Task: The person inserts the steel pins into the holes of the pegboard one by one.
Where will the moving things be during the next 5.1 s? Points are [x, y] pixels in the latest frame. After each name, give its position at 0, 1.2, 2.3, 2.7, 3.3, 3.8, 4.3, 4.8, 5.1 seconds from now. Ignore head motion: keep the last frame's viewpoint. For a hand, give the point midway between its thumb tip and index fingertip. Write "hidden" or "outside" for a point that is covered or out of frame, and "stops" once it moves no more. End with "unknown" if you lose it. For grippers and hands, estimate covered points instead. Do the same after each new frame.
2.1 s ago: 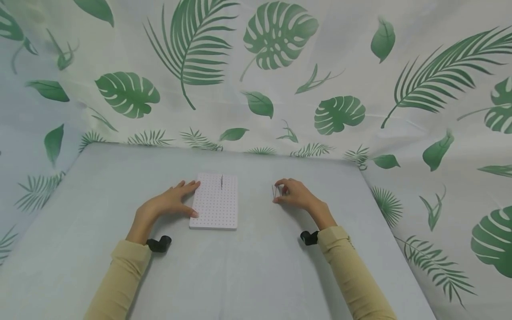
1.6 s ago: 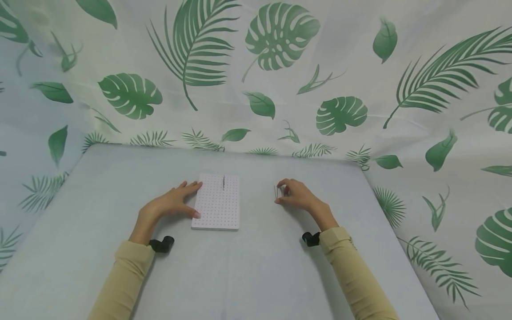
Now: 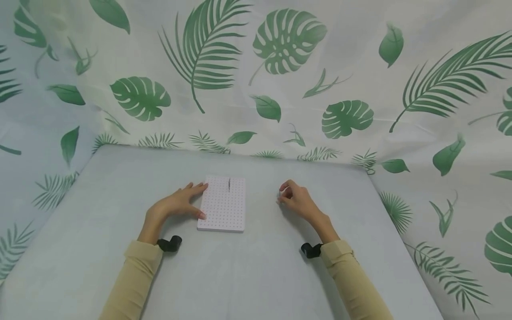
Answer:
thin steel pin: [278, 196] [262, 194] [246, 191] [242, 190] [234, 188] [231, 188] stops
right hand: [289, 194] [272, 191] [256, 188] [252, 187] [245, 186] [240, 185] [238, 186] stops

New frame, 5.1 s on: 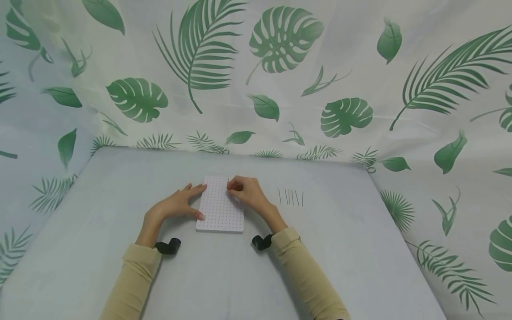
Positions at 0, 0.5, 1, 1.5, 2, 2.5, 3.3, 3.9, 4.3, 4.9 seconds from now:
right hand: [237, 190] [243, 192] [250, 191] [264, 187] [279, 187] [288, 191] [289, 194] [289, 195] [290, 193] [285, 192]

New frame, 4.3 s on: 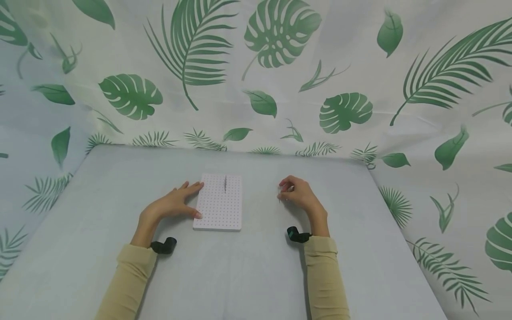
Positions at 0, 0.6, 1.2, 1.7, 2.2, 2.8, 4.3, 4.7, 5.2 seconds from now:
thin steel pin: [279, 192] [274, 191] [269, 189] [262, 190] [254, 190] [249, 188] [227, 188] stops
right hand: [288, 191] [283, 189] [278, 187] [272, 187] [264, 186] [259, 184] [237, 185] [235, 187] [234, 189]

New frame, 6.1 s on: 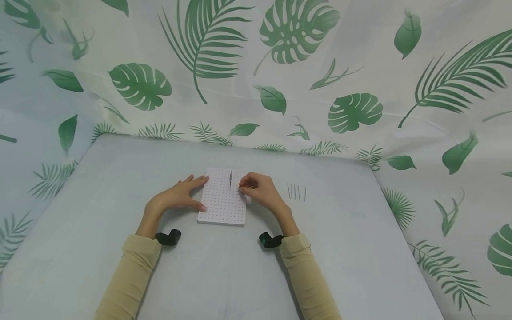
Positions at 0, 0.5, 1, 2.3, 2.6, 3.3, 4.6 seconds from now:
right hand: [249, 188] [257, 187] [268, 185] [309, 184] [318, 190] [314, 194] [319, 191]

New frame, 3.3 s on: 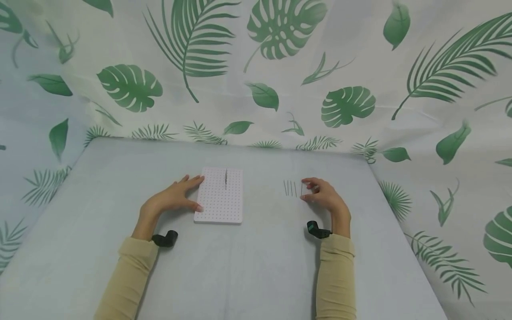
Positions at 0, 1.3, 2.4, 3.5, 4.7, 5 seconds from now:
thin steel pin: [302, 189] [302, 190] [295, 187] [275, 187] [246, 186] [239, 185]
right hand: [310, 190] [315, 187] [305, 179] [287, 179] [256, 180] [249, 179]

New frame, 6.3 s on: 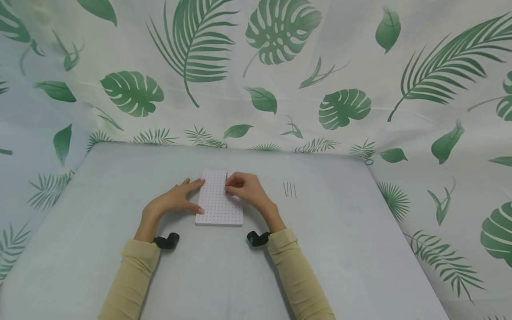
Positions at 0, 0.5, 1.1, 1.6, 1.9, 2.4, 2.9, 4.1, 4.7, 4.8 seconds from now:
right hand: [235, 187] [234, 188] [238, 189] [244, 189] [247, 189] [256, 187] [269, 185] [295, 187] stops

